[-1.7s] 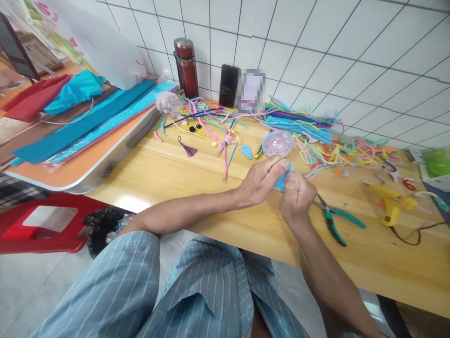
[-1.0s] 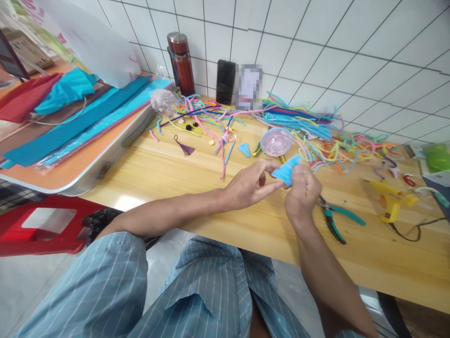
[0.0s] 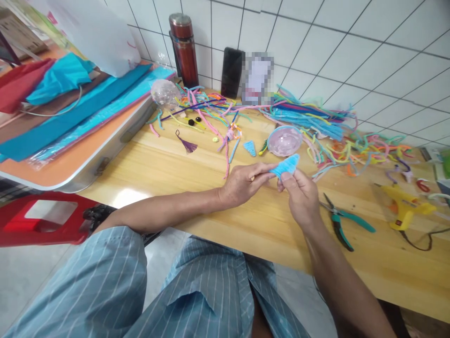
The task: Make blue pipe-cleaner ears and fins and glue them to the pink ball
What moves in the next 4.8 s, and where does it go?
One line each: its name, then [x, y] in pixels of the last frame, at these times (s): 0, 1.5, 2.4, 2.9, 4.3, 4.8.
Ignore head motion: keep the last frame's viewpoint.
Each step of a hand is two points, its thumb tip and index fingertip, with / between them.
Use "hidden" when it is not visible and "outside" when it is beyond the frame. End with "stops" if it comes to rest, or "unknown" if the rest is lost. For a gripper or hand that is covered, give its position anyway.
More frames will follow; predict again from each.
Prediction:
blue pipe-cleaner triangle: [287, 166] [274, 179] [269, 177] [269, 176] [266, 172] [263, 171]
blue pipe-cleaner triangle: [250, 147] [274, 172] [263, 154] [261, 164] [254, 164] [257, 162]
left hand: [274, 177]/[279, 167] [277, 178]/[266, 185] [261, 163]/[254, 170] [257, 170]/[253, 176] [246, 163]/[246, 165] [255, 163]/[252, 162]
right hand: [283, 172]/[281, 187] [278, 176]/[278, 178] [278, 177]/[282, 176] [271, 184]/[274, 184] [263, 177]/[268, 175] [265, 175]/[267, 172]

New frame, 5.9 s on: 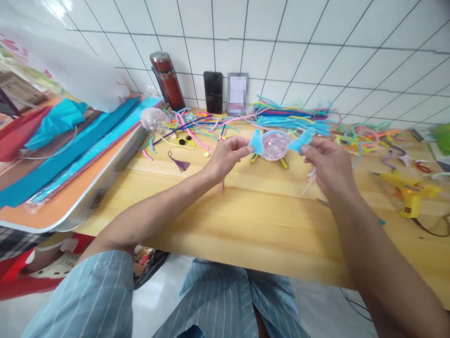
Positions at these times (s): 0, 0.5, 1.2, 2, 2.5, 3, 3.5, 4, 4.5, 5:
blue pipe-cleaner triangle: [301, 142] [296, 128] [292, 131] stops
blue pipe-cleaner triangle: [257, 143] [266, 124] [267, 127] [267, 127] [268, 127] [268, 127] [266, 123] [267, 127] stops
left hand: [255, 147]/[251, 148] [266, 129]/[260, 130] [269, 132]/[262, 133] [269, 132]/[263, 134] [270, 132]/[265, 134] [270, 132]/[264, 135] [267, 128]/[261, 132] [269, 133]/[264, 135] stops
right hand: [298, 147]/[304, 147] [292, 133]/[297, 134] [290, 135]/[296, 137] [291, 135]/[296, 138] stops

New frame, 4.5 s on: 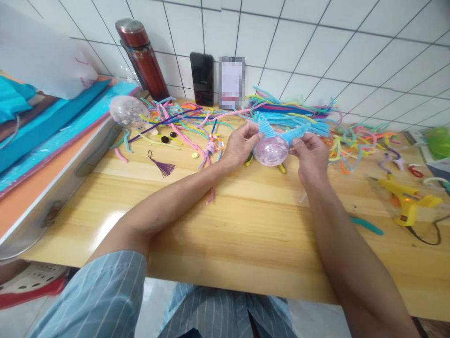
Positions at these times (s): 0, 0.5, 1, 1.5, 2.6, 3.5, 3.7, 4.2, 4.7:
blue pipe-cleaner triangle: [294, 133] [293, 134] [293, 133] [294, 133] [292, 133] [302, 126] [290, 133] [292, 136] [306, 164]
blue pipe-cleaner triangle: [265, 127] [265, 127] [266, 127] [258, 127] [267, 125] [270, 122] [280, 124] [292, 125] [306, 151]
left hand: [269, 133]/[261, 136] [267, 134]/[260, 136] [270, 134]/[258, 136] [261, 131]/[249, 135] [268, 133]/[259, 134] [271, 128]/[261, 132] [282, 133]/[271, 137] [297, 130]/[279, 140] [312, 166]/[301, 156]
right hand: [291, 138]/[297, 142] [290, 138]/[296, 141] [290, 136]/[295, 142] [290, 137]/[296, 143] [289, 136]/[293, 142] [297, 130]/[303, 136] [290, 135]/[295, 136] [293, 137]/[303, 134] [306, 162]/[315, 165]

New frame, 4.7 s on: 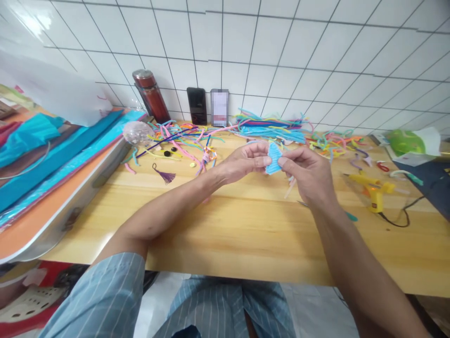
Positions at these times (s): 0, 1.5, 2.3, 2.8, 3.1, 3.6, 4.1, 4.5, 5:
blue pipe-cleaner triangle: [274, 161] [254, 198] [254, 192] [258, 191] [257, 189] [259, 194] [259, 194] [260, 194] [282, 179]
blue pipe-cleaner triangle: [273, 152] [255, 189] [251, 185] [254, 191] [254, 189] [256, 194] [257, 194] [257, 194] [260, 195]
left hand: [274, 161]/[272, 156] [254, 189]/[256, 193] [252, 186]/[257, 187] [257, 195]/[257, 186] [255, 197]/[257, 184] [253, 202]/[260, 185] [253, 203]/[261, 187] [253, 199]/[257, 191] [256, 199]/[257, 192]
right hand: [275, 160]/[282, 162] [255, 195]/[260, 197] [256, 198]/[260, 195] [258, 199]/[263, 187] [253, 203]/[259, 177] [258, 202]/[260, 184] [260, 201]/[256, 184] [258, 202]/[258, 183] [283, 181]/[281, 183]

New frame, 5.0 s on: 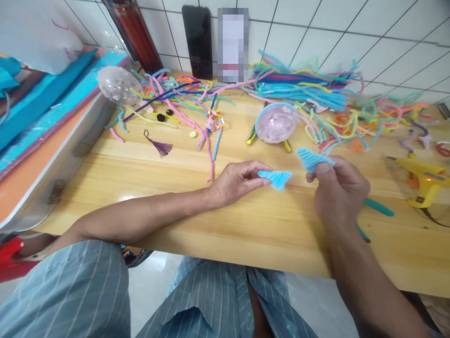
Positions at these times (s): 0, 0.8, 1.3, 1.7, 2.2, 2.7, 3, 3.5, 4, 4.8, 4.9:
blue pipe-cleaner triangle: [312, 161] [295, 163] [281, 170] [275, 171] [277, 175] [279, 175] [279, 174] [274, 180] [274, 174] stops
blue pipe-cleaner triangle: [278, 178] [275, 175] [269, 170] [270, 171] [272, 174] [276, 175] [276, 174] [272, 180] [272, 173] stops
left hand: [271, 183]/[272, 175] [274, 182]/[273, 169] [272, 181]/[270, 167] [272, 182]/[273, 166] [273, 185]/[273, 169] [274, 167]/[266, 179] [273, 169]/[268, 177] [272, 170]/[262, 179] [277, 179]/[268, 185] [274, 176]/[272, 184] [273, 175]/[271, 185]
right hand: [314, 163]/[309, 165] [301, 173]/[303, 164] [283, 181]/[282, 177] [279, 182]/[279, 180] [281, 174]/[280, 164] [282, 179]/[281, 167] [282, 178]/[285, 162] [279, 177]/[276, 171] [278, 175]/[280, 167] [277, 177]/[277, 170] [277, 177]/[277, 170]

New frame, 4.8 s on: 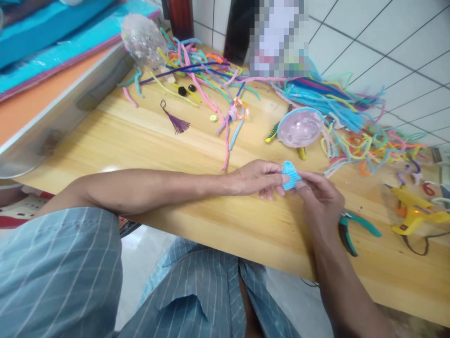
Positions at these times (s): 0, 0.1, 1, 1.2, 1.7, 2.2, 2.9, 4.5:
blue pipe-cleaner triangle: [290, 177] [290, 176] [290, 179] [290, 176] [293, 179] [286, 179] [283, 175] [362, 124]
blue pipe-cleaner triangle: [289, 174] [288, 173] [289, 177] [289, 174] [292, 177] [286, 177] [284, 172] [325, 103]
left hand: [291, 179]/[286, 186] [290, 178]/[285, 186] [284, 177]/[276, 183] [292, 177]/[276, 181] [294, 183]/[281, 188] [289, 183]/[275, 185] [287, 177]/[268, 181] [330, 109]/[308, 108]
right hand: [294, 180]/[294, 173] [293, 180]/[295, 173] [308, 180]/[294, 175] [292, 188]/[293, 172] [300, 186]/[297, 174] [294, 183]/[290, 174] [286, 180]/[283, 175] [347, 131]/[354, 136]

